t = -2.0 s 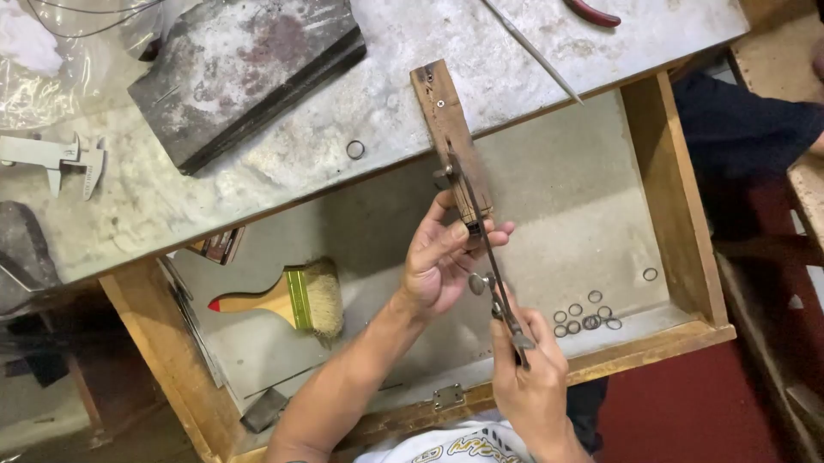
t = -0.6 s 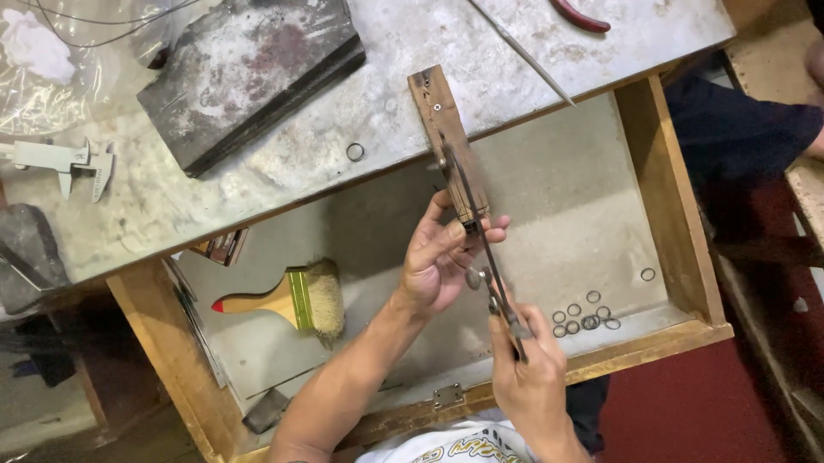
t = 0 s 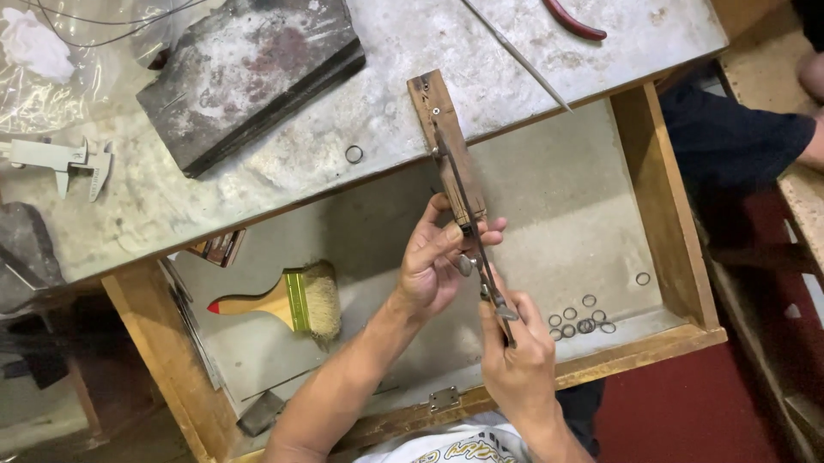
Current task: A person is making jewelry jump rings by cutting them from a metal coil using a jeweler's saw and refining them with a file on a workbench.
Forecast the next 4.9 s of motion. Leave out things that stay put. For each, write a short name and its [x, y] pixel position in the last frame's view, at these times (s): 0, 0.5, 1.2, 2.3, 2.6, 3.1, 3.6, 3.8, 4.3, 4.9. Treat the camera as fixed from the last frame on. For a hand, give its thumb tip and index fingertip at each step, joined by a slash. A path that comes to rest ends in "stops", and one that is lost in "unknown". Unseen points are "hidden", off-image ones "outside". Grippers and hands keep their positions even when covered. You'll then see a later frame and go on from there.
jeweler's saw with black handle: [476, 240] [484, 260] [482, 253] [489, 267] [479, 283] [486, 314] [645, 312] [631, 285] [630, 262] [615, 275]
small metal jump ring: hidden hidden hidden hidden hidden [486, 304] [593, 310] hidden hidden hidden
left hand: [459, 235]/[455, 206] [455, 235]/[454, 200] [460, 233]/[458, 200] [463, 239]/[462, 197] [468, 261]/[458, 218] [479, 306]/[437, 271] [563, 291]/[579, 286] [572, 306]/[554, 295] [493, 305]/[485, 301] [370, 180]/[353, 160]
right hand: [484, 310]/[490, 273] [492, 331]/[494, 299] [494, 334]/[491, 335] [498, 342]/[500, 310] [494, 350]/[503, 317] [512, 371]/[511, 340] [614, 367]/[625, 337] [610, 356]/[625, 329] [617, 304]/[631, 296] [458, 253]/[474, 241]

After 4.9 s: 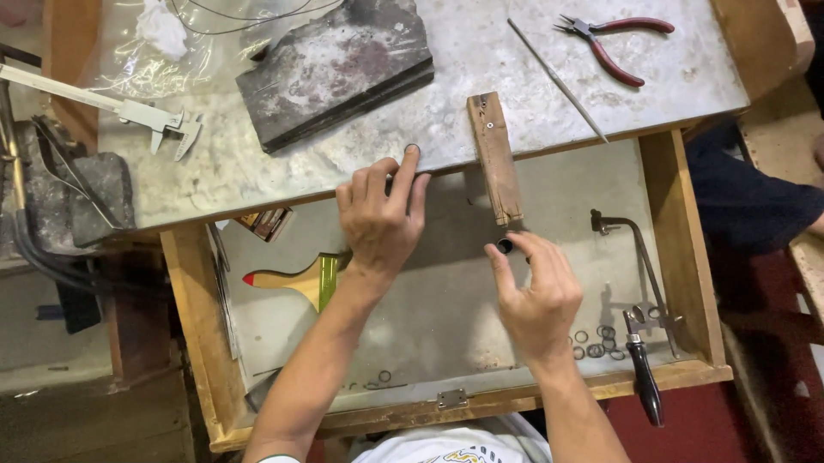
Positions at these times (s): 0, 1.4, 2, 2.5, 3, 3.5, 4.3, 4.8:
dark wire coil: [505, 246] [546, 318] [543, 323] [544, 330] [544, 333] [538, 332] [527, 322] [527, 325]
left hand: [424, 172]/[414, 152] [518, 320]/[519, 306] [515, 322]/[517, 313] [517, 328]/[519, 320] [518, 328]/[521, 323] [509, 330]/[513, 323] [504, 323]/[504, 318] [504, 327]/[504, 320]
right hand: [491, 249]/[507, 240] [541, 321]/[546, 305] [536, 328]/[545, 309] [535, 335]/[545, 316] [534, 335]/[546, 316] [528, 339]/[542, 310] [525, 333]/[532, 300] [522, 335]/[530, 306]

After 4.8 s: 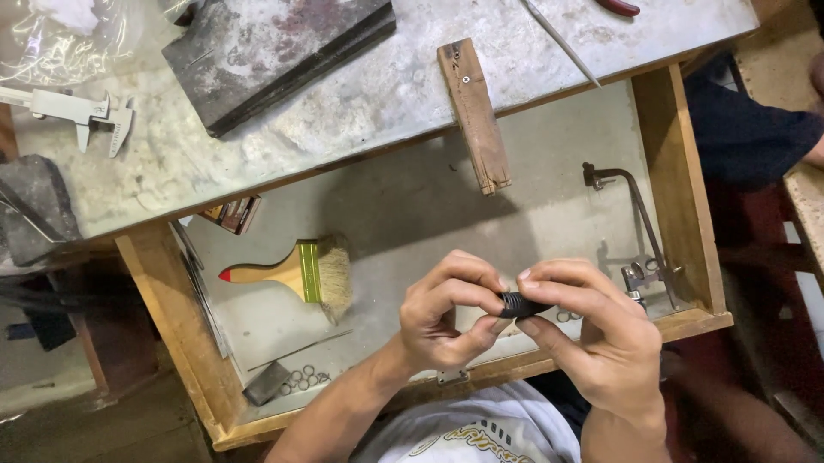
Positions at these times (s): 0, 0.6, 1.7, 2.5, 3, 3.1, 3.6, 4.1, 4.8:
dark wire coil: [524, 305] [530, 303] [516, 283] [504, 274] [496, 273] [499, 279] [511, 297] [511, 309] [533, 326]
thin metal file: [555, 35] [555, 35] [546, 181] [546, 125] [542, 206] [558, 244] [705, 326] [477, 336] [493, 354]
left hand: [500, 315]/[499, 307] [498, 314]/[497, 308] [483, 297]/[478, 288] [470, 290]/[466, 279] [466, 289]/[462, 277] [467, 294]/[463, 284] [473, 313]/[470, 307] [478, 325]/[481, 312] [491, 329]/[495, 321]
right hand: [520, 320]/[527, 289] [530, 321]/[534, 270] [562, 124]/[563, 125] [521, 146]/[520, 166] [537, 241]/[533, 231] [557, 256]/[558, 236] [663, 312]/[639, 320] [498, 328]/[506, 288] [513, 335]/[520, 303]

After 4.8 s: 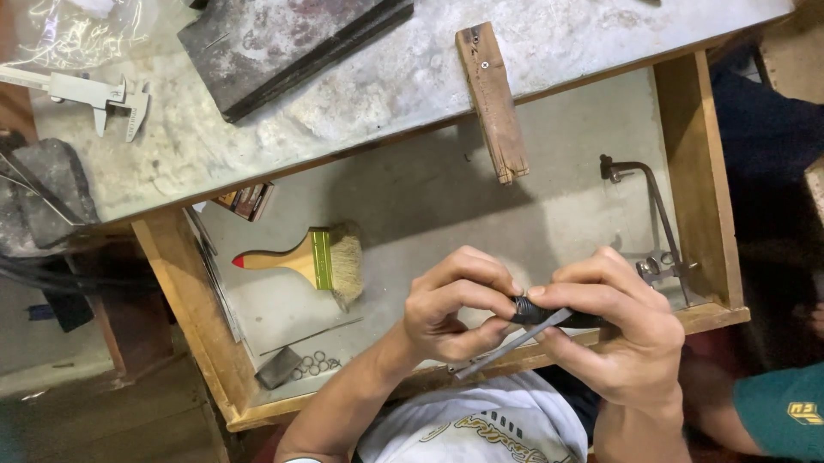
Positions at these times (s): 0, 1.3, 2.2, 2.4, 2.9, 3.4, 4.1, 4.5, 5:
dark wire coil: [551, 315] [552, 309] [541, 279] [541, 270] [541, 262] stops
thin metal file: [521, 338] [520, 322] [727, 280] [723, 300] [689, 354] [646, 365] [633, 365] stops
left hand: [509, 317]/[513, 310] [506, 313]/[511, 302] [508, 293]/[502, 284] [511, 283]/[503, 274] [513, 275]/[502, 266] [511, 275]/[506, 262] stops
right hand: [530, 324]/[538, 292] [527, 318]/[538, 286] [673, 304]/[634, 291] [679, 320]/[632, 302] [609, 320]/[626, 320] [552, 300]/[565, 282] [545, 287]/[548, 285] stops

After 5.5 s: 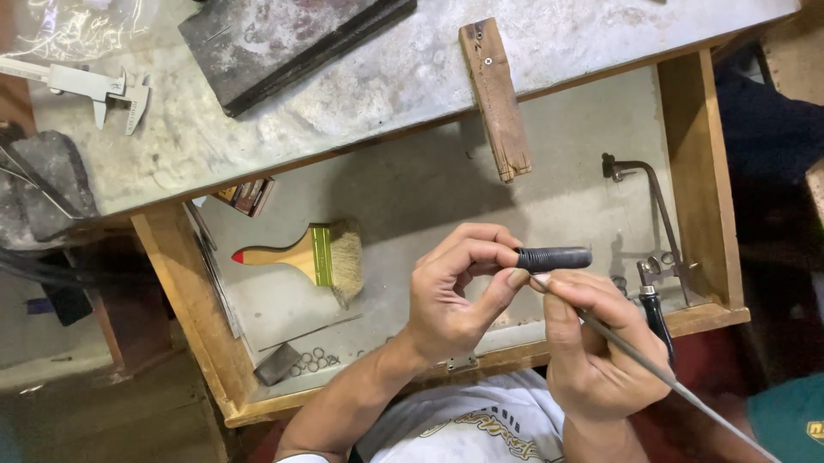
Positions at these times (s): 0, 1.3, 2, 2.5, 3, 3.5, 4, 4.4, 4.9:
dark wire coil: [555, 258] [514, 264] [545, 288] [548, 287] [536, 296] [537, 268] [501, 249] [501, 252] [502, 260]
thin metal file: [654, 369] outside outside stops
small metal jump ring: hidden hidden hidden [458, 176] [398, 91] stops
left hand: [522, 273]/[519, 262] [494, 267]/[493, 260] [520, 281]/[523, 271] [458, 194]/[458, 184] [402, 101]/[396, 66] [525, 256]/[530, 228] [495, 239]/[492, 219] [495, 241]/[486, 217] [496, 246]/[487, 222]
right hand: [552, 290]/[561, 289] [607, 29]/outside [527, 300]/[536, 272] [532, 298]/[536, 272] [520, 302]/[524, 281] [523, 282]/[544, 263] [531, 288]/[539, 277] [512, 319]/[509, 299] [470, 357]/[491, 371]

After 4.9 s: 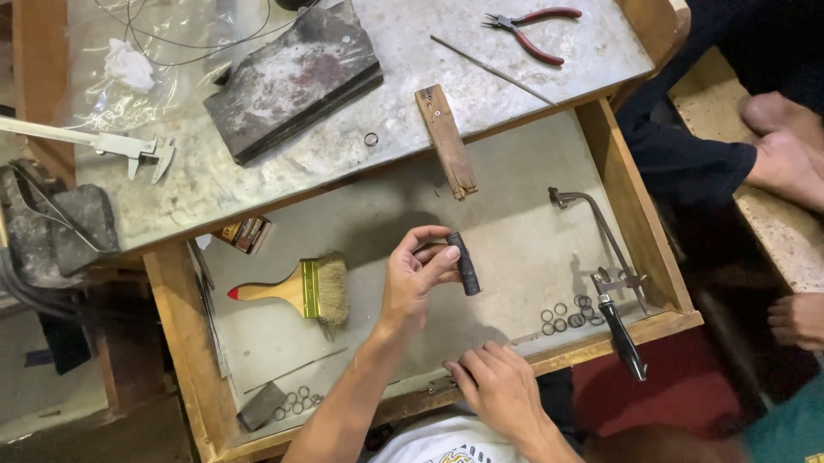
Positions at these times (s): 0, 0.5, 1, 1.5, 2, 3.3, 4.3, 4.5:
jeweler's saw with black handle: [603, 268] [603, 268] [603, 268] [603, 268] [603, 268] [599, 267] [533, 179] [525, 177]
dark wire coil: [463, 264] [462, 266] [459, 267] [467, 266] [466, 263] [473, 224] stops
left hand: [456, 250]/[450, 235] [454, 253]/[448, 240] [452, 255]/[445, 243] [460, 253]/[453, 238] [458, 249]/[451, 234] [467, 215]/[472, 200] [476, 224]/[476, 206] [474, 222]/[469, 212]
right hand: [448, 364]/[469, 377] [454, 362]/[477, 380] [461, 346]/[468, 355] [465, 344]/[466, 342] [469, 349]/[473, 345] [588, 320]/[614, 311] [490, 233]/[491, 222] [487, 233]/[490, 217]

